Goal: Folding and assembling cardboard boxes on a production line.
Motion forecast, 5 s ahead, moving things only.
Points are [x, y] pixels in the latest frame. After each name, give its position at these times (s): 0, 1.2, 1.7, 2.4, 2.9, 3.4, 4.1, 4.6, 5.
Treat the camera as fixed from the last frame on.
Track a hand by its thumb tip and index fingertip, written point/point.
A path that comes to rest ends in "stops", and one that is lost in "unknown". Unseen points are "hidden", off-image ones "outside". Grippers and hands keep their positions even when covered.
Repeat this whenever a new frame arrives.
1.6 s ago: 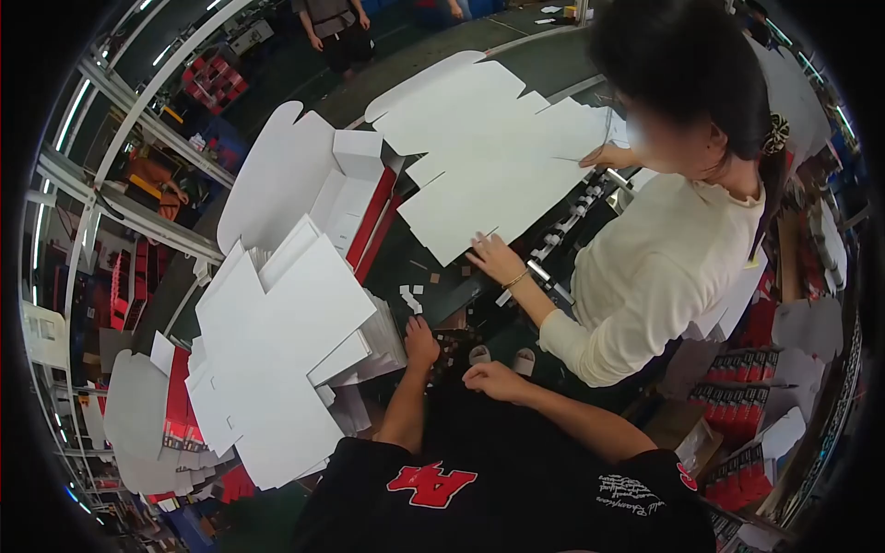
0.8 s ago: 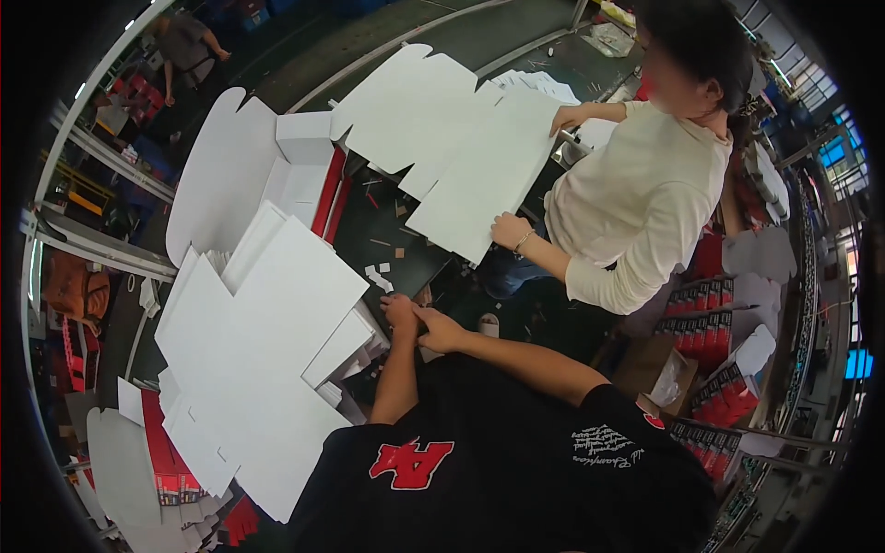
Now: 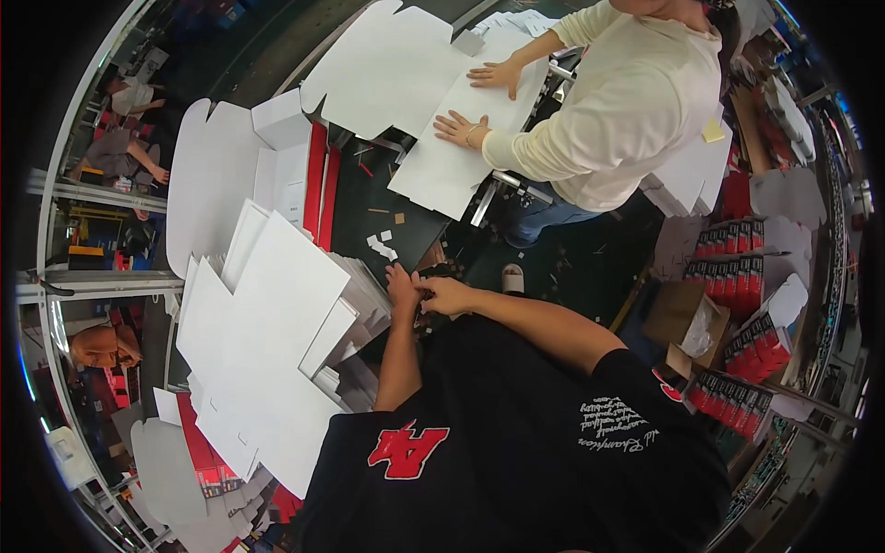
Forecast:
left hand: [418, 272]/[400, 265] [424, 276]/[398, 263] [430, 276]/[398, 265] [432, 280]/[400, 267] [434, 281]/[403, 265] [430, 287]/[401, 264] stops

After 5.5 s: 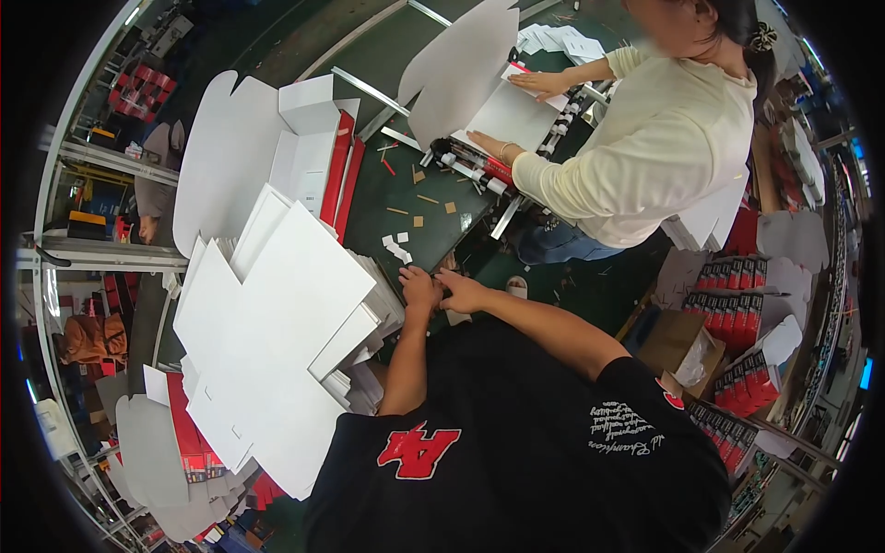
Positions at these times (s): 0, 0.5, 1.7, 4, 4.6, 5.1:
left hand: [440, 280]/[411, 264] [438, 279]/[411, 265] [457, 285]/[421, 270] stops
right hand: [443, 306]/[438, 273] [449, 303]/[444, 270] [455, 297]/[445, 265] [460, 303]/[448, 268] stops

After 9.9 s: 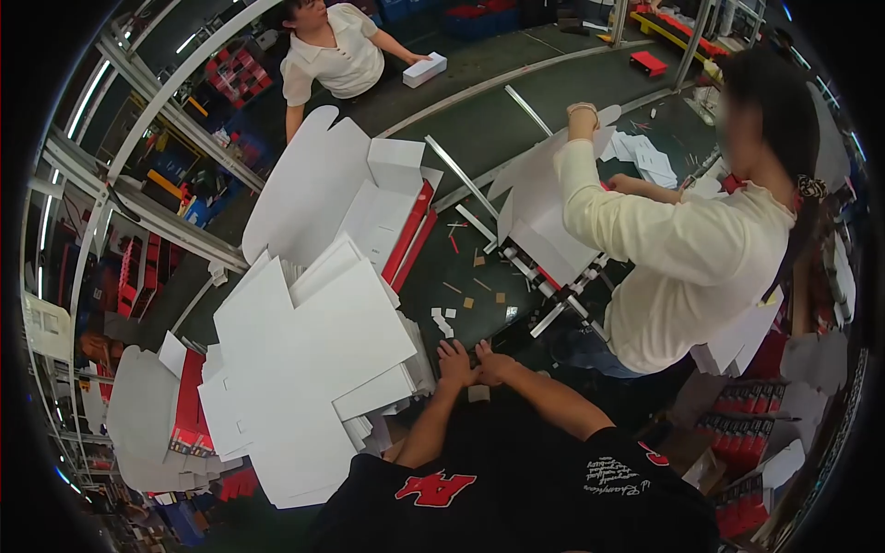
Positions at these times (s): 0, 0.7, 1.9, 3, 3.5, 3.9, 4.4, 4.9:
left hand: [484, 369]/[456, 338] [483, 368]/[455, 338] [483, 369]/[454, 340] [489, 372]/[460, 345] [494, 375]/[462, 346] [491, 370]/[462, 341] [487, 370]/[455, 340] [481, 379]/[472, 377]

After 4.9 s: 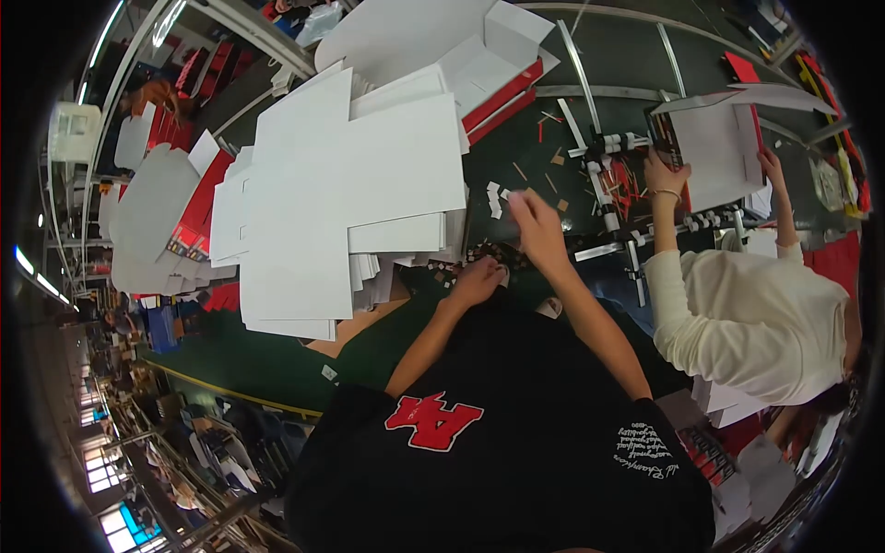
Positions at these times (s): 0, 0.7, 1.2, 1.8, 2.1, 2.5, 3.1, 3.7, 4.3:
white die-cut cardboard insert with two square holes: [325, 194] [332, 193] [332, 171] [367, 168] [427, 126] [482, 191] [477, 199] [529, 147] [569, 125]
left hand: [506, 271]/[498, 266] [276, 265]/[260, 284] [252, 251]/[247, 264] [282, 253]/[277, 233] [377, 231]/[371, 219] [480, 277]/[472, 248] [457, 237]/[459, 210] [486, 239]/[490, 223] [534, 210]/[527, 190]
right hand: [514, 202]/[516, 201] [425, 199]/[461, 160] [431, 158]/[419, 141] [558, 162]/[552, 162] [581, 205]/[571, 198] [561, 239]/[542, 238] [573, 234]/[553, 240] [593, 221]/[588, 221] [620, 218]/[625, 215]

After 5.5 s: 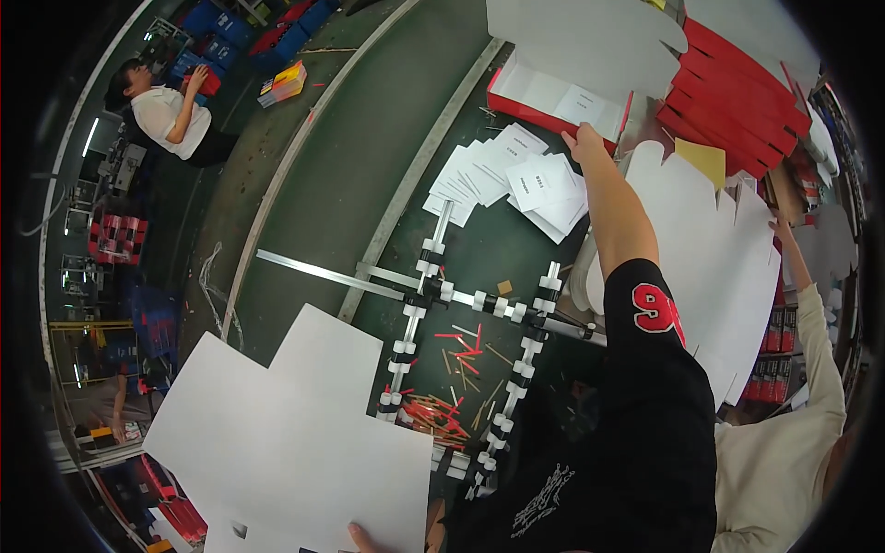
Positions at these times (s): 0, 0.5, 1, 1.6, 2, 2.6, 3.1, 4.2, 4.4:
white die-cut cardboard insert with two square holes: [290, 449] [290, 481] outside outside outside outside outside [484, 397] [479, 419]
red and white cardboard box with lid: [564, 94] [521, 108] [433, 380] [448, 380] stops
small white instruction booklet: [581, 105] [581, 105] [581, 105] [419, 412] [422, 416] [451, 434] [415, 421] [646, 275] hidden
left hand: [358, 533]/[342, 535] outside/[343, 548] outside outside outside outside outside [502, 525]/[489, 506] [471, 534]/[472, 511]
right hand: [552, 130]/[555, 133] [573, 147]/[565, 148] [506, 338]/[507, 338] [440, 416]/[445, 377] [442, 408]/[444, 377] [438, 411]/[439, 376] [435, 408]/[439, 383] [638, 324]/[639, 306] [643, 315]/[649, 292]

